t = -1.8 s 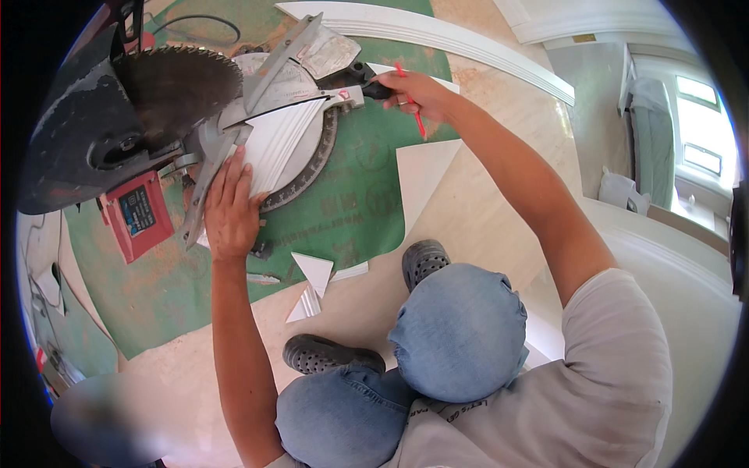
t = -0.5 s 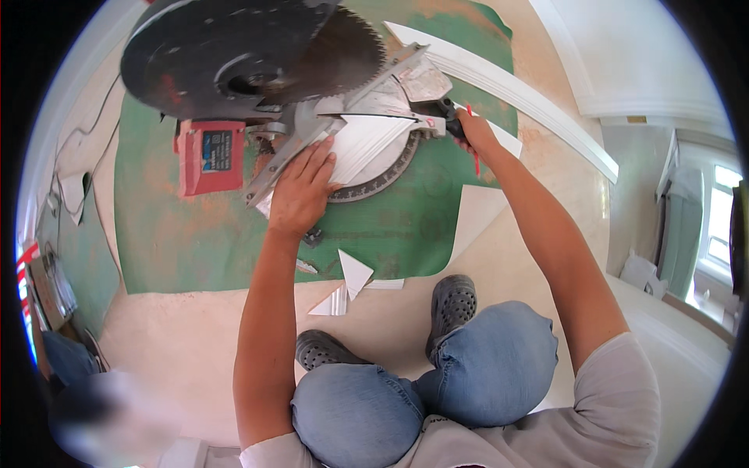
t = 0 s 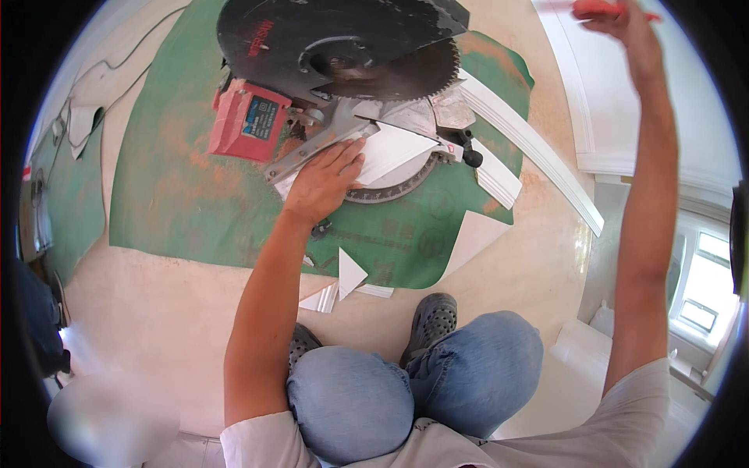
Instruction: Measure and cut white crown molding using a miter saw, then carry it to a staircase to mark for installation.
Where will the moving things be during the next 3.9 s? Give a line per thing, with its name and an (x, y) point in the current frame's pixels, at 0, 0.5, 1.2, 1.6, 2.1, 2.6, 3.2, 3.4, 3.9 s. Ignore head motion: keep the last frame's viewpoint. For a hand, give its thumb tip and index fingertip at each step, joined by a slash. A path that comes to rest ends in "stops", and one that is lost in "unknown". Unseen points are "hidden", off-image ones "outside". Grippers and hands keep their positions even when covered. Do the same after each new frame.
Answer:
red carpenter pencil: (614, 11) hidden hidden hidden hidden hidden hidden (513, 75) hidden
red and black miter saw: (334, 64) (356, 74) (385, 88) (382, 95) (382, 96) (384, 94) (385, 99) (389, 100) (385, 105)

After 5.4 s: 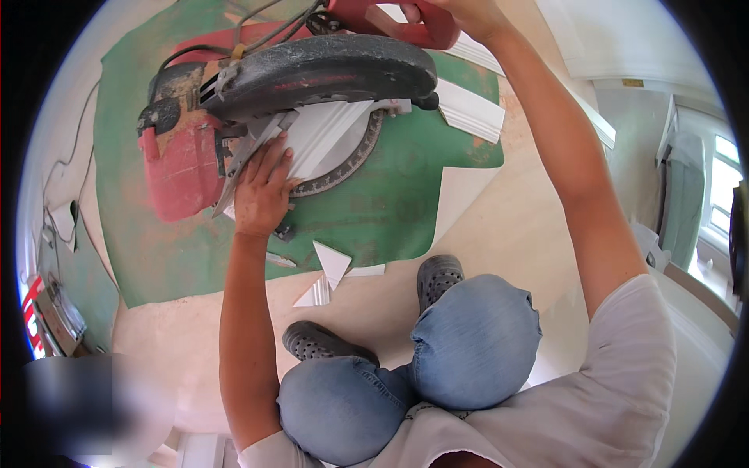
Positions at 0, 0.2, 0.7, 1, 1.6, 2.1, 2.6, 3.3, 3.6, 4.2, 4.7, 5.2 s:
red carpenter pencil: (412, 12) outside hidden hidden hidden hidden hidden hidden hidden hidden hidden hidden
short notched white molding piece: (308, 143) (306, 138) (312, 136) (306, 155) (156, 353) hidden hidden hidden hidden hidden hidden hidden
red and black miter saw: (307, 87) (275, 89) (209, 86) (194, 102) (135, 125) (59, 238) (59, 238) hidden hidden hidden hidden hidden
left hand: (293, 181)/(288, 153) (292, 181)/(288, 153) (303, 177)/(292, 142) (298, 199)/(295, 154) (181, 394)/(161, 395) unknown

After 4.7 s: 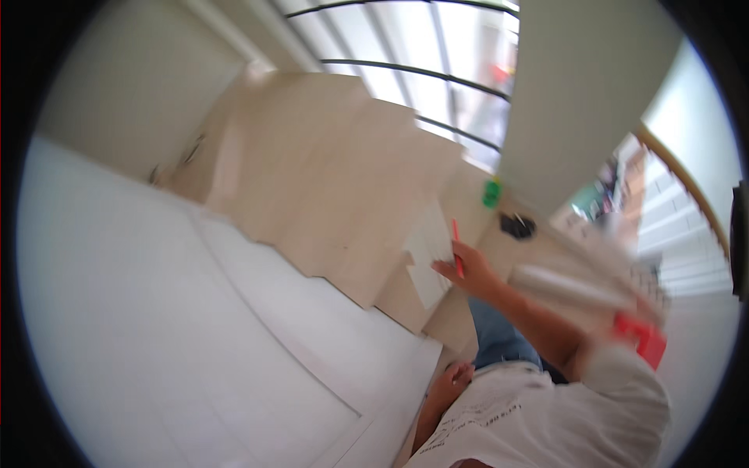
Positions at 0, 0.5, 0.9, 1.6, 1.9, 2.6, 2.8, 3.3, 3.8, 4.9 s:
red carpenter pencil: (458, 248) (427, 219) (391, 197) hidden hidden hidden hidden hidden hidden (173, 168)
short notched white molding piece: (429, 254) (410, 242) (374, 220) (270, 110) (225, 107) (207, 66) (196, 75) (169, 103) (167, 148) (169, 174)
left hand: (470, 372)/(469, 366) (426, 299)/(417, 298) (362, 214)/(355, 214) (257, 114)/(255, 117) (218, 105)/(217, 109) (171, 122)/(169, 132) (161, 125)/(161, 134) (146, 139)/(145, 148) (162, 173)/(160, 173) (151, 175)/(151, 174)
right hand: (436, 267)/(454, 263) (421, 245)/(425, 231) (386, 225)/(395, 211) (291, 98)/(285, 99) (230, 110)/(232, 108) (208, 63)/(211, 60) (197, 73)/(200, 70) (170, 100)/(170, 99) (168, 145)/(169, 143) (171, 170)/(173, 168)

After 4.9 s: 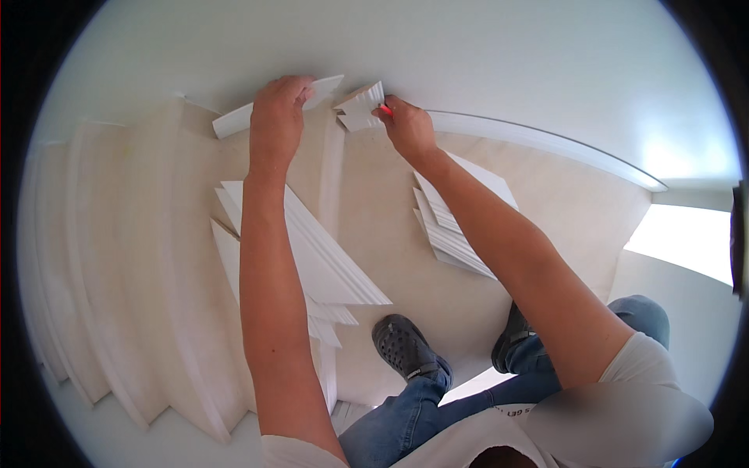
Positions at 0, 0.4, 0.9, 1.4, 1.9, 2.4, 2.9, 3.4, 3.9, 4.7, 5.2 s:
red carpenter pencil: (387, 111) (386, 117) (396, 123) (401, 143) (402, 146) (538, 162) (538, 149) stops
medium angled white molding piece: (277, 105) (280, 100) (288, 99) (288, 98) (285, 98) (286, 98) (277, 91) (281, 91) (292, 91) (289, 82) (291, 88)
long white molding strip: (544, 138) (544, 138) (544, 138) (544, 138) (544, 138) (524, 140) stops
left hand: (307, 89)/(310, 78) (307, 80)/(309, 70) (318, 84)/(314, 76) (348, 114)/(354, 104) (351, 107)/(350, 103) (354, 95)/(334, 101) (341, 92)/(315, 96) (337, 88)/(318, 92) (343, 87)/(320, 69) (330, 86)/(308, 67) (342, 93)/(312, 68)
right hand: (376, 111)/(386, 109) (371, 114)/(380, 110) (361, 111)/(383, 125) (381, 132)/(380, 120) (383, 138)/(382, 130) (521, 142)/(525, 130) (519, 131)/(526, 126) (516, 134)/(524, 129) stops

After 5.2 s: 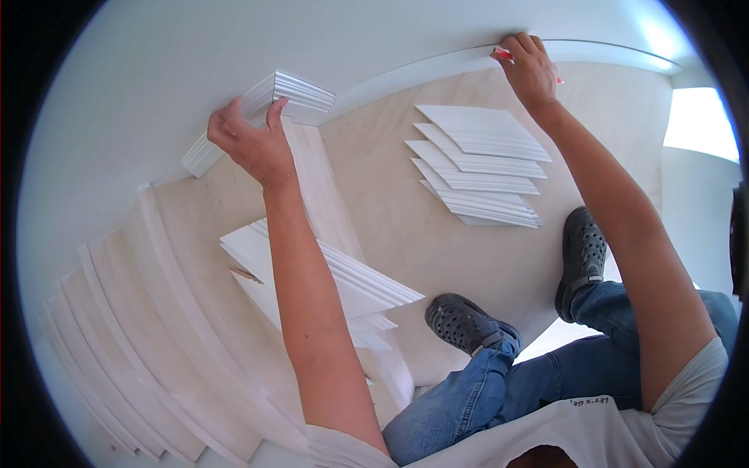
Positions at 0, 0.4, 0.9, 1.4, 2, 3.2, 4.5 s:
red carpenter pencil: (525, 66) (524, 66) (524, 66) (526, 65) (537, 70) hidden (380, 144)
long white molding strip: (511, 54) (508, 52) (506, 53) (510, 51) (513, 51) (418, 69) (402, 77)
left hand: (282, 99)/(235, 97) (280, 102)/(218, 117) (287, 102)/(219, 114) (290, 95)/(216, 117) (308, 86)/(212, 124) (287, 85)/(205, 126) (292, 83)/(208, 124)
right hand: (496, 52)/(505, 49) (494, 51)/(502, 47) (495, 51)/(503, 47) (495, 52)/(502, 47) (510, 54)/(512, 48) (559, 45)/(569, 48) (326, 128)/(345, 125)

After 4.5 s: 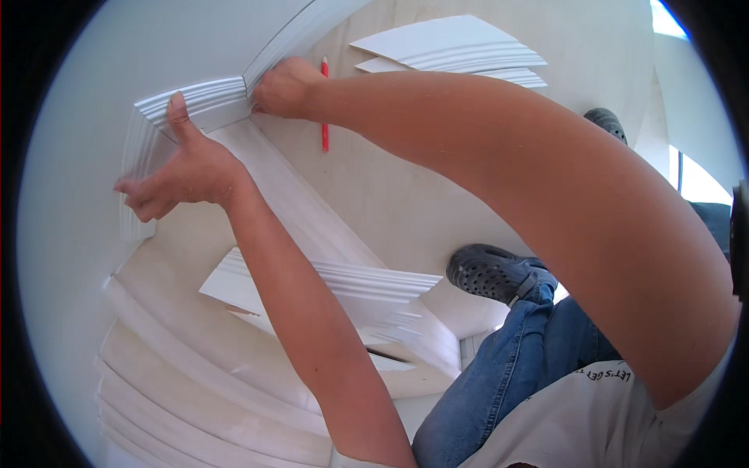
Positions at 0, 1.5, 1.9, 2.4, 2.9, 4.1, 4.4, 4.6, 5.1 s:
medium angled white molding piece: (139, 174) (141, 175) (143, 182) (146, 180) (149, 174) (150, 163) (146, 174) stops
long white molding strip: (318, 21) outside outside outside outside stops
left hand: (185, 95)/(125, 192) (192, 89)/(127, 182) (197, 88)/(126, 182) (195, 89)/(131, 186) (189, 100)/(125, 189) (142, 171)/(123, 226) (195, 100)/(128, 189) (200, 93)/(123, 193) (200, 94)/(130, 194)
right hand: (257, 117)/(278, 104) outside outside outside (214, 98)/(229, 77) (205, 101)/(227, 79) stops

